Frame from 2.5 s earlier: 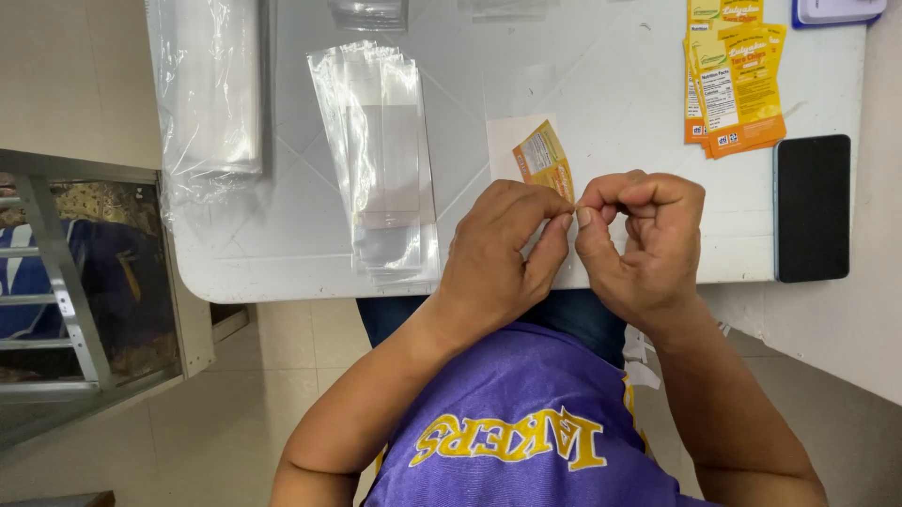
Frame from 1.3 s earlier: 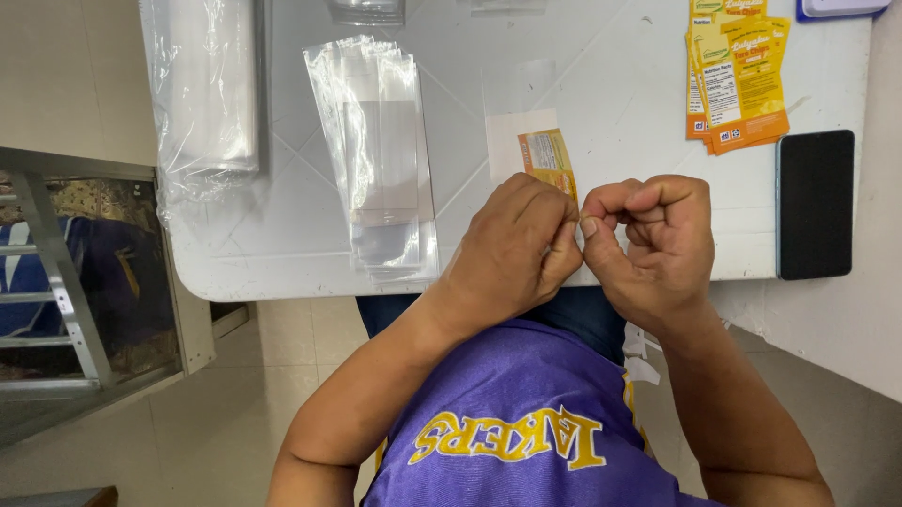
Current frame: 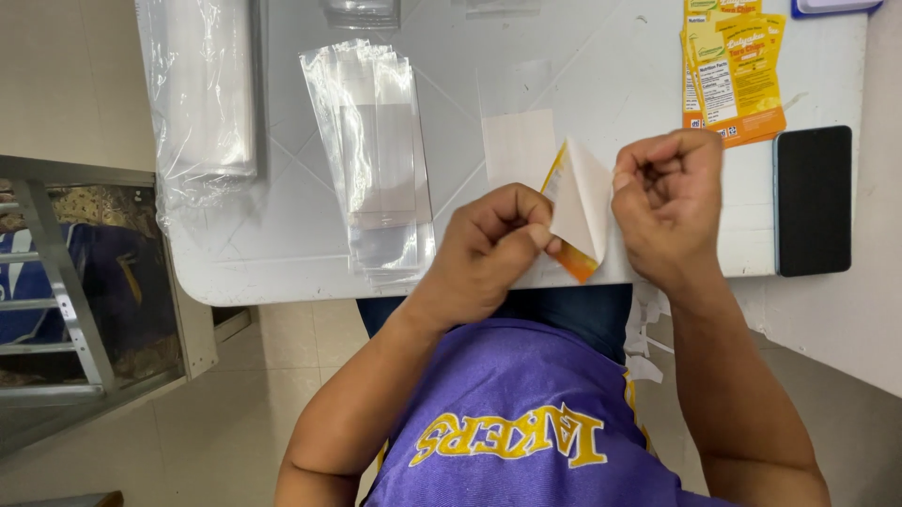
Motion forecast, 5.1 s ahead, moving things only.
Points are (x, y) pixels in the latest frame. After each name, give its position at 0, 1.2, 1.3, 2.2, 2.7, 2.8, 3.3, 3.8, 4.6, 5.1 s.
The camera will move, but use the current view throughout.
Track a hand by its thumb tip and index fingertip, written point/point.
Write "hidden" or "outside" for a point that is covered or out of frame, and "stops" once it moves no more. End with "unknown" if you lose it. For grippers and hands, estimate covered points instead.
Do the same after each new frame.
yellow-orange taro chips label: (567, 225) (522, 172) (520, 164) stops
left hand: (544, 232)/(547, 237) (493, 176)/(493, 97) (497, 166)/(498, 112) (524, 182)/(504, 143) (521, 181)/(504, 142) (520, 181)/(504, 144) (519, 180)/(505, 144) (520, 180)/(504, 144) (515, 184)/(504, 140) (485, 170)/(472, 94)
right hand: (626, 174)/(660, 155) (547, 181)/(562, 189) (546, 172)/(568, 183) (556, 170)/(574, 176) (553, 173)/(573, 176) (554, 172)/(573, 176) (554, 172)/(573, 176) (553, 172)/(574, 177) (557, 87)/(589, 94) (534, 124)/(523, 124)

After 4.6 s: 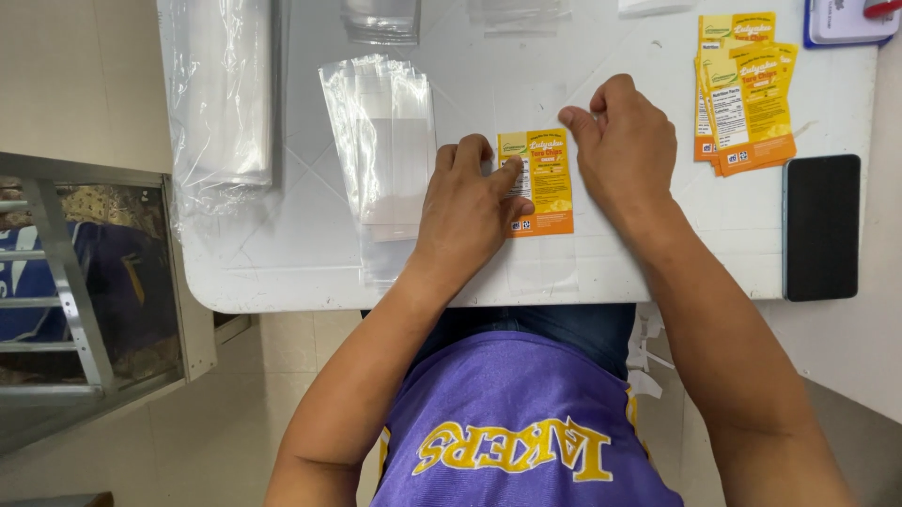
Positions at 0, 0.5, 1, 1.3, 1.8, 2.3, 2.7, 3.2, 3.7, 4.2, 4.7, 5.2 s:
yellow-orange taro chips label: (537, 183) (536, 183) (532, 180) (529, 185) (537, 185) (538, 186) (527, 204) outside outside outside stops
clear plastic bag with paper insert: (537, 187) (536, 187) (533, 187) (530, 190) (540, 190) (540, 192) (529, 206) outside outside outside stops
white label backing paper: hidden hidden (524, 251) (506, 320) (521, 327) (672, 401) (665, 411) hidden hidden hidden hidden hidden
yellow-orange taro chips label: (751, 110) (751, 110) (751, 110) (751, 110) (751, 110) (751, 110) (751, 110) (751, 110) (751, 110) (751, 110) (740, 101) (800, 107)
left hand: (526, 202)/(516, 158) (497, 188)/(487, 114) (495, 266)/(483, 200) (469, 329)/(454, 305) (480, 314)/(479, 303) (649, 383)/(661, 366) (552, 305)/(560, 271) outside outside (543, 83)/(544, 25) (401, 314)/(403, 268) (397, 289)/(392, 267)
right hand: (569, 108)/(600, 116) (546, 144)/(535, 143) (543, 151)/(535, 144) (497, 233)/(538, 144) (540, 203)/(535, 189) (557, 201)/(558, 195) (561, 193)/(566, 191) (620, 169)/(624, 158) (615, 170)/(614, 163) (704, 124)/(707, 117) (711, 120)/(766, 82) (830, 100)/(829, 82)

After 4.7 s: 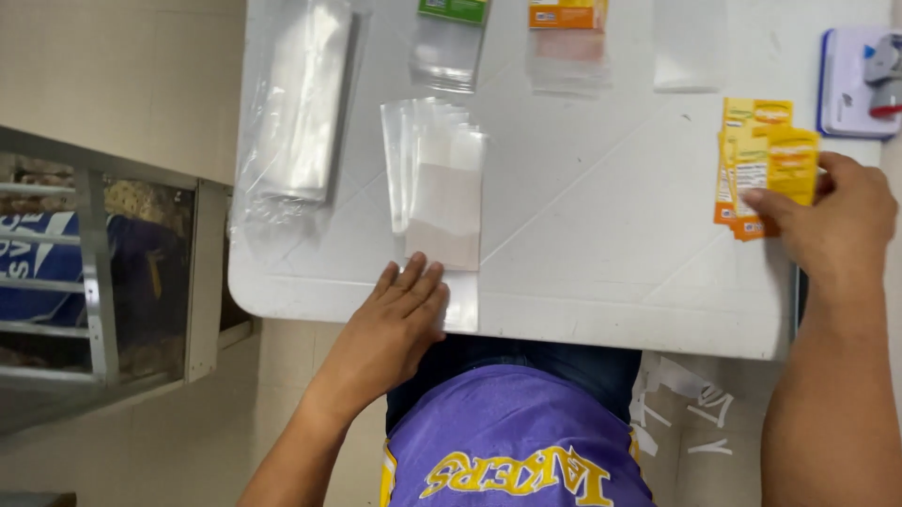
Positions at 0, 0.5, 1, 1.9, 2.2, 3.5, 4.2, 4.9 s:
yellow-orange taro chips label: (775, 180) (832, 193) (665, 234) (584, 271) (572, 268) (572, 256) (569, 258) (583, 224)
clear plastic bag with paper insert: (443, 223) (447, 213) (592, 218) stops
left hand: (439, 333)/(448, 290) (450, 307)/(449, 286) (608, 330)/(596, 289) (587, 265)/(591, 261) (613, 260)/(575, 260) (615, 260)/(573, 265) (609, 256)/(567, 267) (615, 264)/(622, 256)
right hand: (747, 194)/(800, 167) (861, 191)/(860, 175) (681, 233)/(708, 230) (634, 264)/(647, 242) (628, 272)/(641, 248) (626, 265)/(655, 261) (621, 263)/(651, 256) (642, 250)/(691, 244)

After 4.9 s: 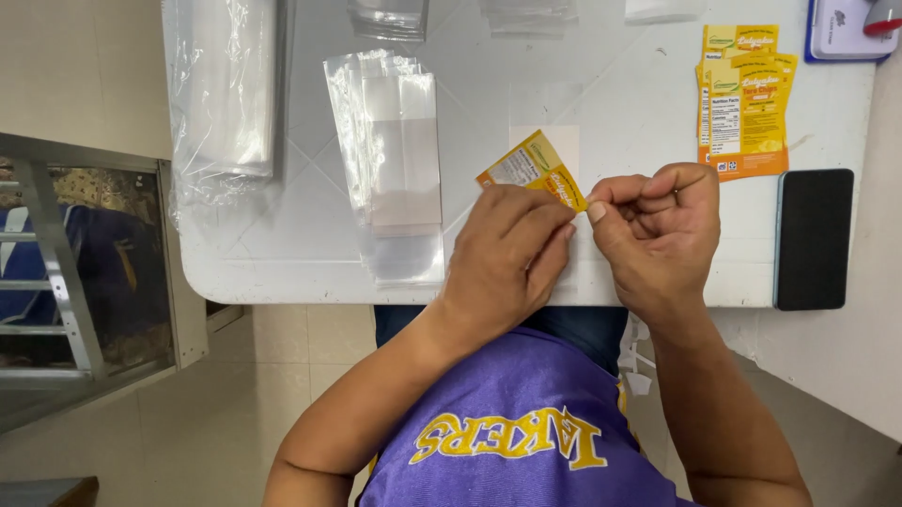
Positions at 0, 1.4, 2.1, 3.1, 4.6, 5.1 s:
yellow-orange taro chips label: (533, 183) (517, 191) (525, 186) (532, 182) (554, 208) (553, 179)
left hand: (567, 224)/(574, 215) (563, 214)/(559, 222) (564, 218)/(566, 222) (567, 224)/(568, 223) (545, 200)/(526, 159) (525, 190)/(511, 122)
right hand: (598, 205)/(648, 194) (574, 220)/(621, 222) (583, 219)/(620, 217) (584, 222)/(626, 224) (560, 214)/(573, 219) (554, 191)/(586, 194)

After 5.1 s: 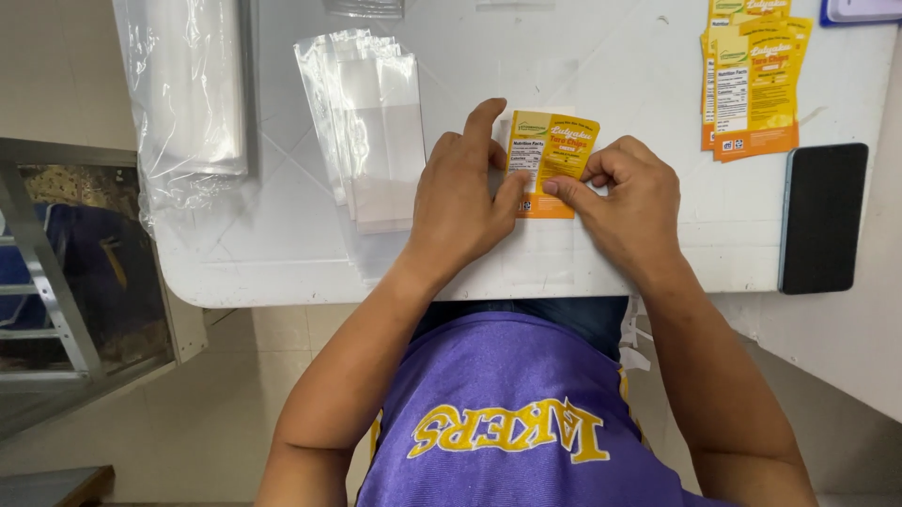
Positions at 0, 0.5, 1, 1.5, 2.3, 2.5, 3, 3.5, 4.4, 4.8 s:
yellow-orange taro chips label: (547, 166) (537, 161) (536, 163) (536, 162) (536, 163) (536, 164) (536, 164) (537, 166) (555, 123) (553, 157)
clear plastic bag with paper insert: (543, 163) (543, 163) (543, 163) (543, 163) (543, 163) (543, 163) (543, 163) (543, 163) (548, 190) (549, 181)
white label backing paper: hidden hidden hidden hidden hidden hidden hidden hidden (574, 156) (529, 217)
left hand: (517, 180)/(499, 107) (515, 179)/(493, 111) (517, 174)/(522, 128) (518, 170)/(520, 127) (522, 171)/(523, 128) (523, 171)/(522, 128) (522, 171)/(522, 128) (519, 175)/(529, 123) (558, 149)/(500, 53) (514, 230)/(467, 149)
right hand: (548, 178)/(583, 180) (557, 179)/(581, 175) (563, 180)/(584, 176) (563, 179)/(586, 177) (565, 180)/(585, 176) (563, 179)/(585, 177) (565, 170)/(589, 164) (532, 111)/(584, 107) (580, 118)/(577, 119) (578, 118)/(578, 116)

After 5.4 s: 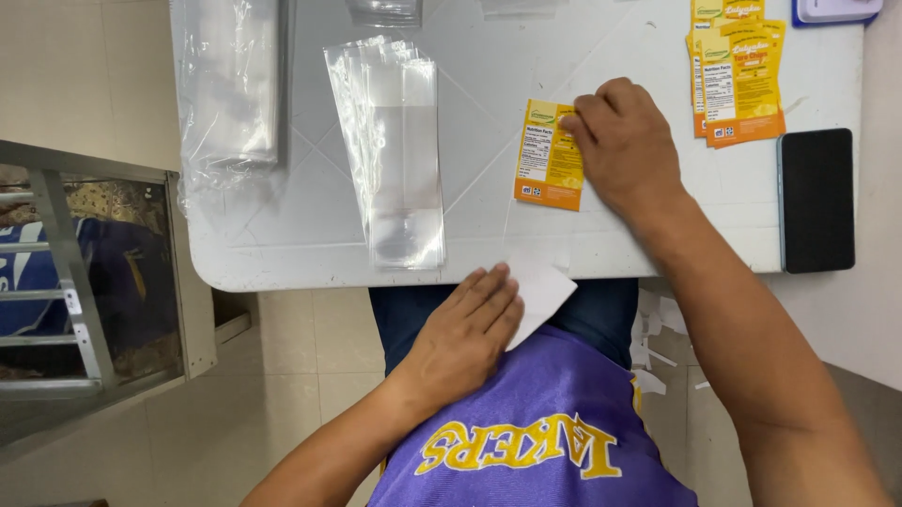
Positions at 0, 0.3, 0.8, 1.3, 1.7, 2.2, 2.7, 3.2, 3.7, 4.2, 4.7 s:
yellow-orange taro chips label: (551, 156) (543, 161) (544, 166) (557, 158) (558, 191) outside outside hidden hidden hidden hidden
clear plastic bag with paper insert: (550, 166) (545, 169) (546, 173) (556, 164) (557, 195) outside outside stops
white label backing paper: (536, 300) (542, 306) (670, 348) hidden hidden hidden hidden hidden hidden hidden hidden
yellow-orange taro chips label: (743, 85) (743, 85) (743, 85) (743, 85) (743, 85) (743, 85) (743, 85) (760, 85) (772, 99) (662, 153) (561, 203)
clear plastic bag with paper insert: hidden hidden (402, 166) (402, 166) (402, 166) (401, 160) (400, 154) (399, 147) (521, 152) (538, 151) (536, 137)
left hand: (511, 322)/(523, 300) (508, 339)/(528, 322) (635, 409)/(678, 367) (588, 285)/(575, 216) (559, 293)/(565, 253) outside (505, 59)/outside (401, 257)/(408, 229) (550, 259)/(551, 239) (564, 263)/(566, 233) (553, 200)/(560, 189)
right hand: (571, 112)/(581, 110) (502, 195)/(564, 99) (516, 189)/(559, 103) (558, 160)/(561, 138) (603, 127)/(610, 114) (648, 115)/(650, 97) (744, 82)/(763, 63) (755, 91)/(748, 81) (778, 106)/(800, 98) (657, 158)/(675, 137) (605, 189)/(616, 164)

